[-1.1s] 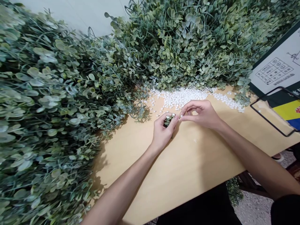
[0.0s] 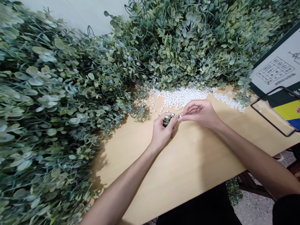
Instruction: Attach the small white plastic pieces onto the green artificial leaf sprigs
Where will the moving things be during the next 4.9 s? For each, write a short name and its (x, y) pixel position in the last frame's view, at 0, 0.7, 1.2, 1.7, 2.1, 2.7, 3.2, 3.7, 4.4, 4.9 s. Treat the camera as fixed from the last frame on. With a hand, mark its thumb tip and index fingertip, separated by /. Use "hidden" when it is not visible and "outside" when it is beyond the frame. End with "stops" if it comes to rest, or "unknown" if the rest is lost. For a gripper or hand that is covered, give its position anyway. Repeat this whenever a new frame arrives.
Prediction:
green artificial leaf sprig: (242, 97) (242, 97) (242, 97) (242, 97) (242, 97) (242, 97) (240, 99) (220, 100) (185, 119) (168, 104)
left hand: (179, 115)/(176, 121) (176, 114)/(174, 122) (176, 114)/(174, 123) (173, 112)/(171, 110) (163, 109)/(170, 112) (164, 110)/(173, 113) (165, 111)/(174, 115) (169, 112)/(174, 115) (182, 121)/(179, 113) (173, 112)/(173, 112)
right hand: (180, 123)/(184, 114) (176, 124)/(182, 115) (175, 123)/(182, 113) (179, 121)/(185, 108) (184, 114)/(189, 102) (246, 131)/(240, 123) (235, 98)/(233, 99) (226, 98)/(222, 98) (198, 113)/(188, 118) (216, 120)/(215, 104)

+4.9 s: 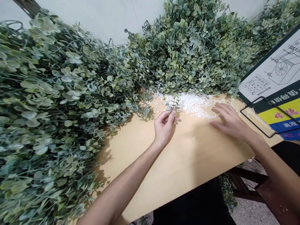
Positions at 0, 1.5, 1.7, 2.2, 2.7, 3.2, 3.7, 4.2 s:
green artificial leaf sprig: (173, 105) (176, 104) (176, 104) (175, 109) (183, 117) (183, 122) (182, 126) (181, 126)
left hand: (177, 112)/(176, 113) (177, 114)/(167, 110) (179, 116)/(164, 105) (179, 114)/(173, 111) (183, 119)/(177, 112) (179, 113)/(178, 114) (182, 116)/(179, 116) (179, 114)/(180, 120)
right hand: (212, 121)/(211, 108) (189, 112)/(189, 110) (188, 117)/(188, 116) (189, 116)/(186, 117) (193, 115)/(190, 118) (192, 112)/(189, 115) (192, 107)/(190, 108) (189, 109)/(188, 106)

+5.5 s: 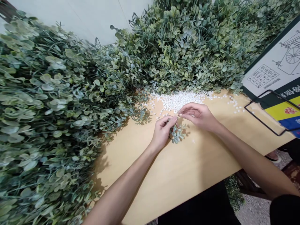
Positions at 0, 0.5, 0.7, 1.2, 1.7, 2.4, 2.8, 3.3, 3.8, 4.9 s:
right hand: (181, 118)/(180, 112) (180, 123)/(181, 113) (180, 122)/(182, 113) (180, 123)/(182, 113) (181, 122)/(182, 113) (180, 122)/(182, 115) (180, 122)/(182, 114) (180, 122)/(182, 115) (181, 123)/(183, 116) (183, 127)/(185, 114)

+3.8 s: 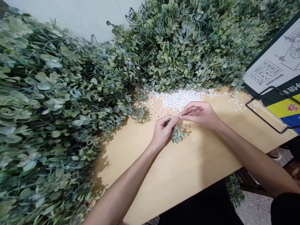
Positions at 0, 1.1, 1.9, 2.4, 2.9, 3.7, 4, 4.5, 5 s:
green artificial leaf sprig: (178, 132) (179, 130) (179, 130) (179, 130) (180, 131) (177, 126) (181, 128) (184, 125) (183, 125)
small white plastic piece: (180, 116) (181, 118) (180, 119) (180, 119) (180, 119) (173, 114) (175, 116) hidden hidden
left hand: (179, 118)/(178, 125) (180, 119)/(180, 126) (180, 119)/(180, 125) (180, 119)/(180, 125) (182, 120)/(180, 127) (183, 123)/(176, 119) (182, 120)/(174, 120) (190, 133)/(175, 118) (182, 126)/(176, 117)
right hand: (181, 121)/(183, 114) (183, 126)/(185, 113) (181, 125)/(184, 115) (181, 125)/(184, 115) (182, 127)/(184, 116) (188, 109)/(186, 111) (188, 109)/(185, 111) (191, 106)/(185, 107) (191, 105)/(185, 107)

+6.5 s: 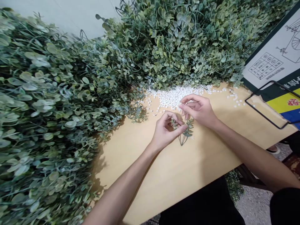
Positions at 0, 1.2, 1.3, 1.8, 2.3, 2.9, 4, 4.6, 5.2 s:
green artificial leaf sprig: (182, 130) (179, 128) (177, 127) (177, 125) (174, 124) (177, 125) stops
small white plastic piece: (180, 104) (180, 105) (181, 104) (182, 101) (180, 103) (179, 107) (178, 110) stops
left hand: (188, 128)/(177, 123) (181, 123)/(176, 117) (181, 122)/(175, 115) (177, 119)/(175, 114) (179, 122)/(178, 116) (177, 120)/(176, 114) (174, 116)/(168, 109) (177, 118)/(173, 114) (175, 116)/(173, 113)
right hand: (178, 109)/(181, 103) (178, 108)/(181, 106) (178, 107)/(181, 105) (179, 106)/(182, 101) (180, 108)/(183, 99) (179, 112)/(181, 107) (178, 114)/(179, 111) stops

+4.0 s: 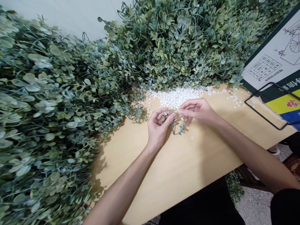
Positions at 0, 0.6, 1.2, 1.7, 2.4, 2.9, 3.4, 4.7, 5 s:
left hand: (175, 116)/(169, 110) (178, 119)/(174, 115) (176, 117)/(174, 113) (175, 117)/(174, 115) stops

